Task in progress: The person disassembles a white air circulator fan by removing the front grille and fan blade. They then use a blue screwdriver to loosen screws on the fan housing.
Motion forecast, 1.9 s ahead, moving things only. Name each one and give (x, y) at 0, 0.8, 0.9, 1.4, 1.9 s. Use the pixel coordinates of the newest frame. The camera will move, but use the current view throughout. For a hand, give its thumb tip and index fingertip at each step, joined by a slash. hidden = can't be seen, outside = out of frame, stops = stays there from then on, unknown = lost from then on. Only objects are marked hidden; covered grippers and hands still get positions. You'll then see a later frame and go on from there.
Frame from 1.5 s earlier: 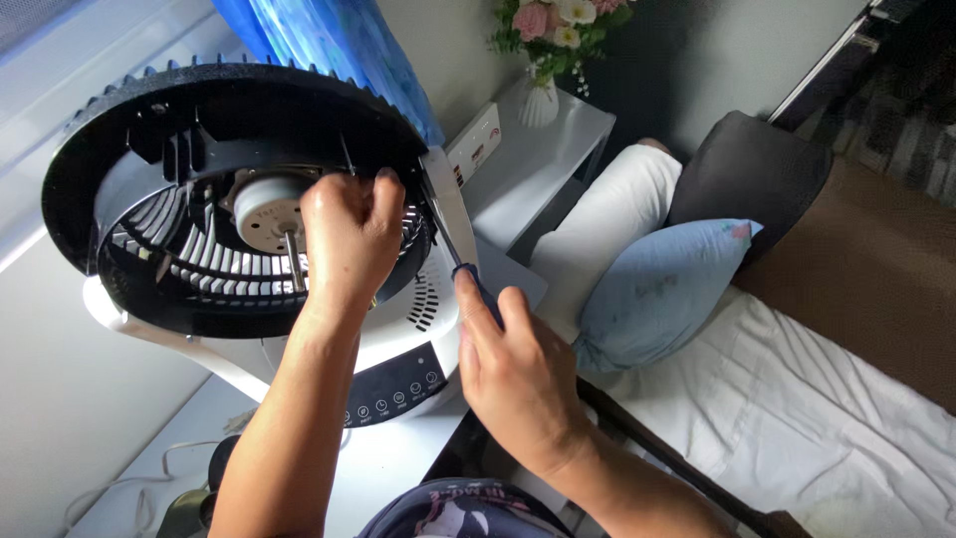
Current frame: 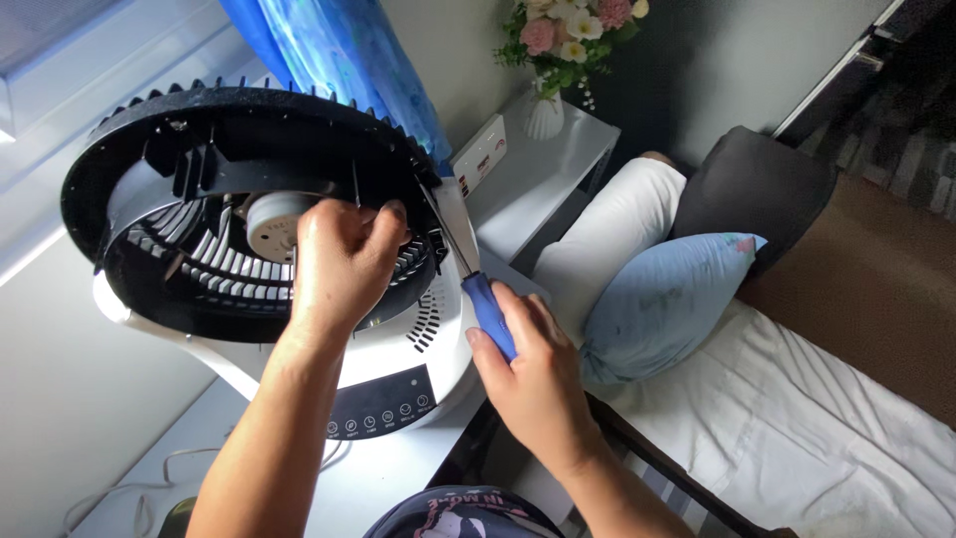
blue-handled screwdriver: (475, 282) (473, 306) stops
left hand: (396, 211)/(396, 241) (418, 216)/(417, 219) (417, 218)/(415, 228) (419, 215)/(418, 219) (446, 255)/(427, 251)
right hand: (478, 333)/(493, 290) (488, 336)/(463, 329) (487, 337)/(462, 329) (495, 330)/(468, 296) (467, 356)/(488, 284)

